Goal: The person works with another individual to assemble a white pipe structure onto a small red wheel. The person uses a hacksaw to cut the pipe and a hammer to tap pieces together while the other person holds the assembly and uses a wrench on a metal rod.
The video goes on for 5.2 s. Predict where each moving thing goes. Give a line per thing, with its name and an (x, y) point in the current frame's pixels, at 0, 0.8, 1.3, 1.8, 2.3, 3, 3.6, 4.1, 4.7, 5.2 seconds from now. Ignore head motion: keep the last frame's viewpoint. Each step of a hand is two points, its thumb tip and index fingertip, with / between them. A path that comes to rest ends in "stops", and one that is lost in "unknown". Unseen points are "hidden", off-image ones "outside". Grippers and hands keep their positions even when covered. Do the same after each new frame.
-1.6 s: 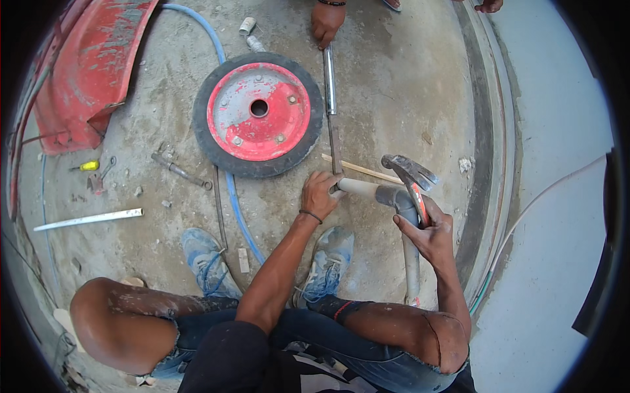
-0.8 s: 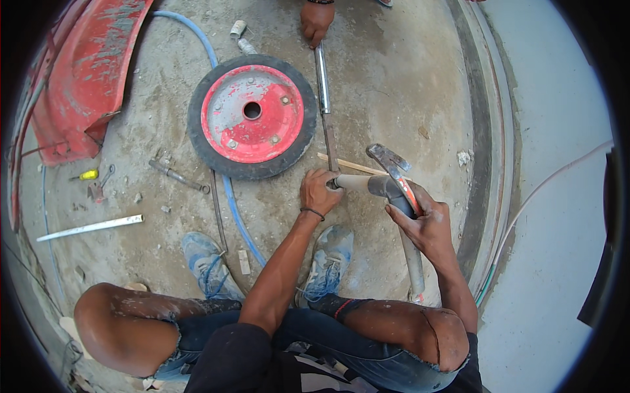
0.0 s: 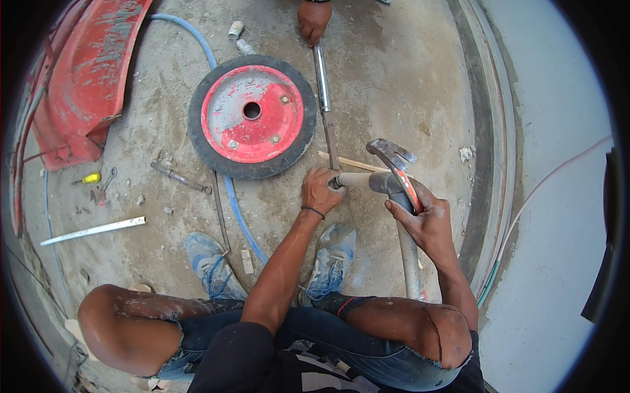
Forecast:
claw hammer with orange handle: (407, 186) (411, 179) (382, 147) (388, 156) (394, 157) (398, 161) (402, 176) (386, 168) (380, 173) (383, 177)
L-shaped white pipe with grey elbow: (391, 185) (397, 183) (381, 223) (384, 218) (384, 212) (386, 209) (393, 200) (381, 222) (381, 200) (385, 199)
metal bearing ring: (336, 182) (335, 174) hidden hidden hidden hidden hidden hidden hidden (324, 175)
left hand: (341, 188)/(339, 173) (338, 180)/(346, 162) (327, 181)/(326, 168) (330, 181)/(324, 166) (329, 179)/(323, 165) (328, 179)/(325, 166) (328, 179)/(327, 166) stops
right hand: (392, 205)/(402, 190) (394, 201)/(404, 184) (380, 182)/(386, 173) (380, 194)/(391, 182) (383, 195)/(393, 180) (386, 196)/(395, 180) (390, 207)/(400, 191) (378, 203)/(390, 184) stops

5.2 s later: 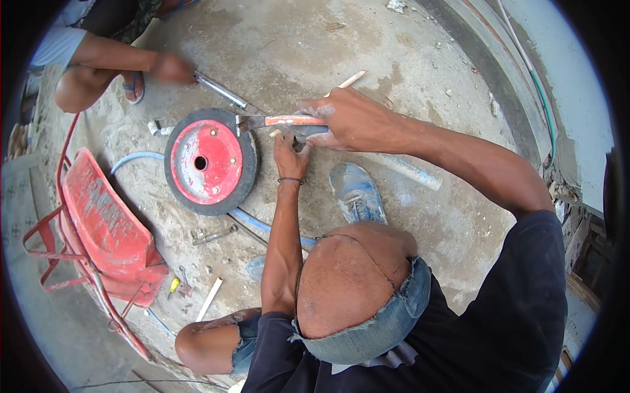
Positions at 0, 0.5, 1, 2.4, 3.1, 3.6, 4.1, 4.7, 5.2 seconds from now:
claw hammer with orange handle: (293, 120) (375, 100) (345, 106) (427, 98) (333, 141) (322, 146) (321, 145) (354, 149) (354, 149)
L-shaped white pipe with grey elbow: (317, 132) (360, 114) (338, 119) (412, 100) (406, 103) stops
left hand: (308, 144)/(298, 135) (293, 132)/(298, 135) (302, 144)/(291, 134) (309, 143)/(298, 131) (304, 148)/(294, 143) (303, 152)/(296, 150) (305, 152)/(300, 149) (314, 149)/(303, 141) (312, 149)/(306, 142)
right hand: (316, 142)/(310, 115) (364, 128)/(374, 111) (341, 139)/(353, 115) (424, 102)/(427, 96) (344, 156)/(334, 135) (338, 163)/(322, 140) (337, 162)/(321, 138) (336, 124)/(342, 118) (312, 131)/(314, 129)

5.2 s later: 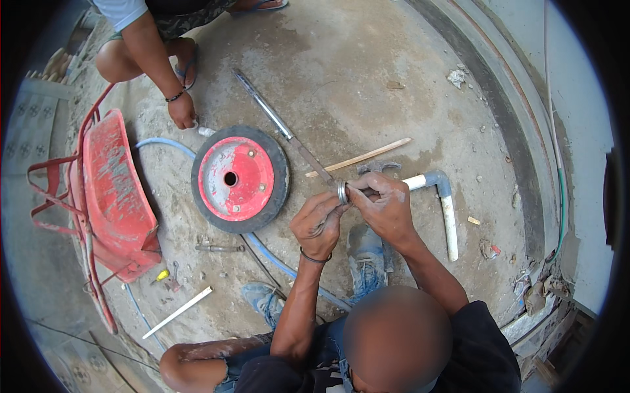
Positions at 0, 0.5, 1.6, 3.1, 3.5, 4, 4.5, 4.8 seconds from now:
L-shaped white pipe with grey elbow: (439, 180) (439, 180) (439, 180) (457, 169) (347, 154) (354, 160) (360, 159) (370, 152)
metal bearing ring: (343, 193) (338, 195) (334, 193) (314, 227) stops
left hand: (345, 205)/(341, 197) (343, 207)/(338, 201) (336, 207)/(333, 199) (223, 213)/(220, 212) (239, 204)/(233, 202) (244, 179)/(235, 181) (241, 189)/(227, 188) (245, 179)/(229, 179)
right hand: (351, 190)/(353, 188) (348, 188)/(347, 183) (351, 202)/(346, 181) (452, 193)/(461, 176) (332, 181)/(345, 162) (337, 187)/(352, 167) (344, 184)/(359, 164) (352, 178)/(364, 157)

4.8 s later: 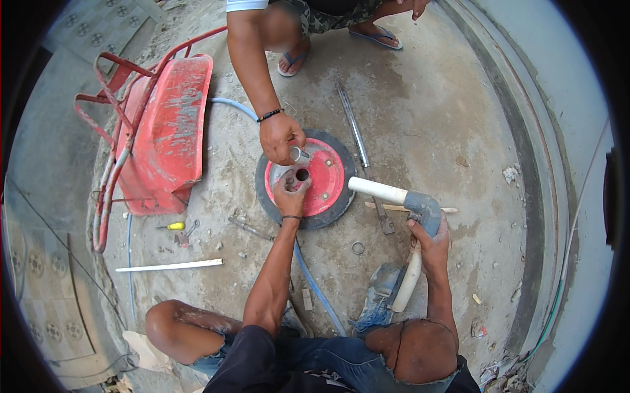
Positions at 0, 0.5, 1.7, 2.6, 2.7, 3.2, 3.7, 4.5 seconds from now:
L-shaped white pipe with grey elbow: (426, 207) (352, 179) (399, 284) (404, 279) (403, 280) (409, 273) (407, 236) (410, 241)
red wheel with black tire: (307, 180) (308, 178) (374, 200) (392, 205) (391, 205) (390, 201) (377, 193) (381, 188)
short metal axle rod: (250, 229) (250, 229) (250, 229) (252, 229) (243, 226) (310, 192) (320, 188) (309, 192)
left hand: (307, 182)/(292, 174) (279, 176)/(268, 178) (391, 226)/(366, 201) (260, 227)/(246, 231) (253, 226)/(243, 226) (302, 199)/(314, 196) (317, 194)/(327, 174) (303, 195)/(306, 190)
right hand: (410, 221)/(423, 209) (347, 195)/(360, 179) (410, 228)/(406, 225) (417, 230)/(404, 226) (414, 230)/(402, 226) (411, 226)/(402, 218) (398, 217)/(398, 211) (403, 213)/(402, 201)

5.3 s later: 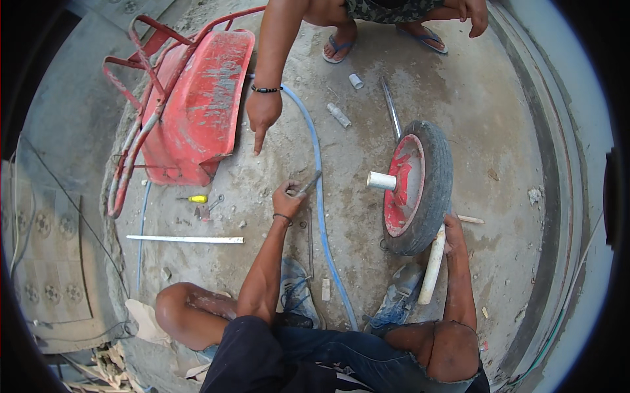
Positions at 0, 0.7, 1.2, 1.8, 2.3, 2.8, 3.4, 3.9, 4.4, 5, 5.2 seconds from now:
L-shaped white pipe with grey elbow: (437, 246) (442, 248) (434, 232) (429, 259) (433, 254) (435, 214) (435, 247) (451, 251) stops
red wheel with black tire: (416, 188) (421, 187) (410, 187) (415, 186) (387, 182) (391, 180) (411, 175) (435, 182) (429, 186) stops
short metal axle rod: (304, 189) (297, 198) (297, 198) (297, 198) (297, 198) (312, 192) (277, 262) (278, 255) (293, 250) (312, 234) (299, 240)
left hand: (302, 193)/(298, 184) (338, 177)/(333, 165) (383, 178)/(380, 171) (352, 140)/(349, 124) (436, 235)/(401, 184) (311, 198)/(306, 189) (274, 259)/(273, 262) (277, 254)/(274, 255) (294, 250)/(295, 249) (311, 231)/(316, 233) (286, 235)/(292, 234)
right hand: (435, 213)/(434, 204) (441, 211)/(439, 204) (434, 202)/(435, 199) (440, 207)/(438, 198) (442, 202)/(437, 191) (434, 186)/(433, 183) (452, 187)/(450, 174) (463, 199)/(464, 189) (510, 208)/(508, 207) (323, 246)/(328, 234) (329, 251)/(335, 242)

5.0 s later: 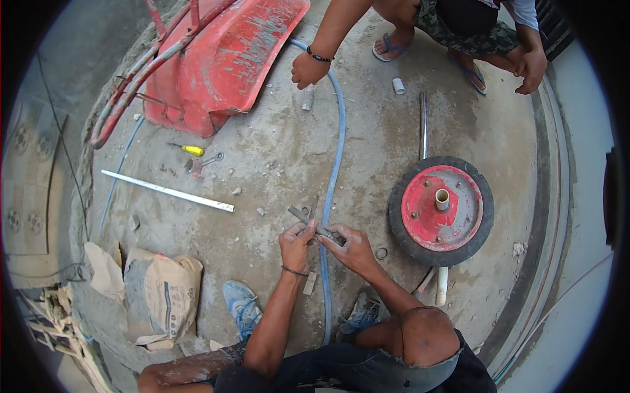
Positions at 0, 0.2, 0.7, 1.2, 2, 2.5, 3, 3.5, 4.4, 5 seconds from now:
short metal axle rod: (315, 225) (296, 228) (313, 229) (308, 231) (310, 235) (315, 239) (316, 237) (324, 243) (356, 247) (350, 243)
long thin white pipe: (167, 192) (167, 192) (167, 192) (174, 195) (213, 211) (217, 214) (219, 215) (227, 216) (217, 204) (232, 192)
left hand: (311, 221)/(315, 224) (282, 218)/(287, 219) (278, 217)/(281, 215) (228, 214)/(235, 206) (278, 237)/(288, 226) (282, 238)/(292, 229) (286, 240)/(296, 230) (289, 239)/(296, 230) (287, 223)/(290, 211) (306, 209)/(308, 195)
right hand: (321, 240)/(328, 228) (325, 246)/(331, 238) (322, 247)/(325, 240) (323, 243)/(325, 243) (304, 237)/(307, 232) (315, 243)/(320, 236) (309, 244)/(316, 238) (331, 247)/(334, 243) (370, 262)/(377, 253) (361, 260)/(366, 253)

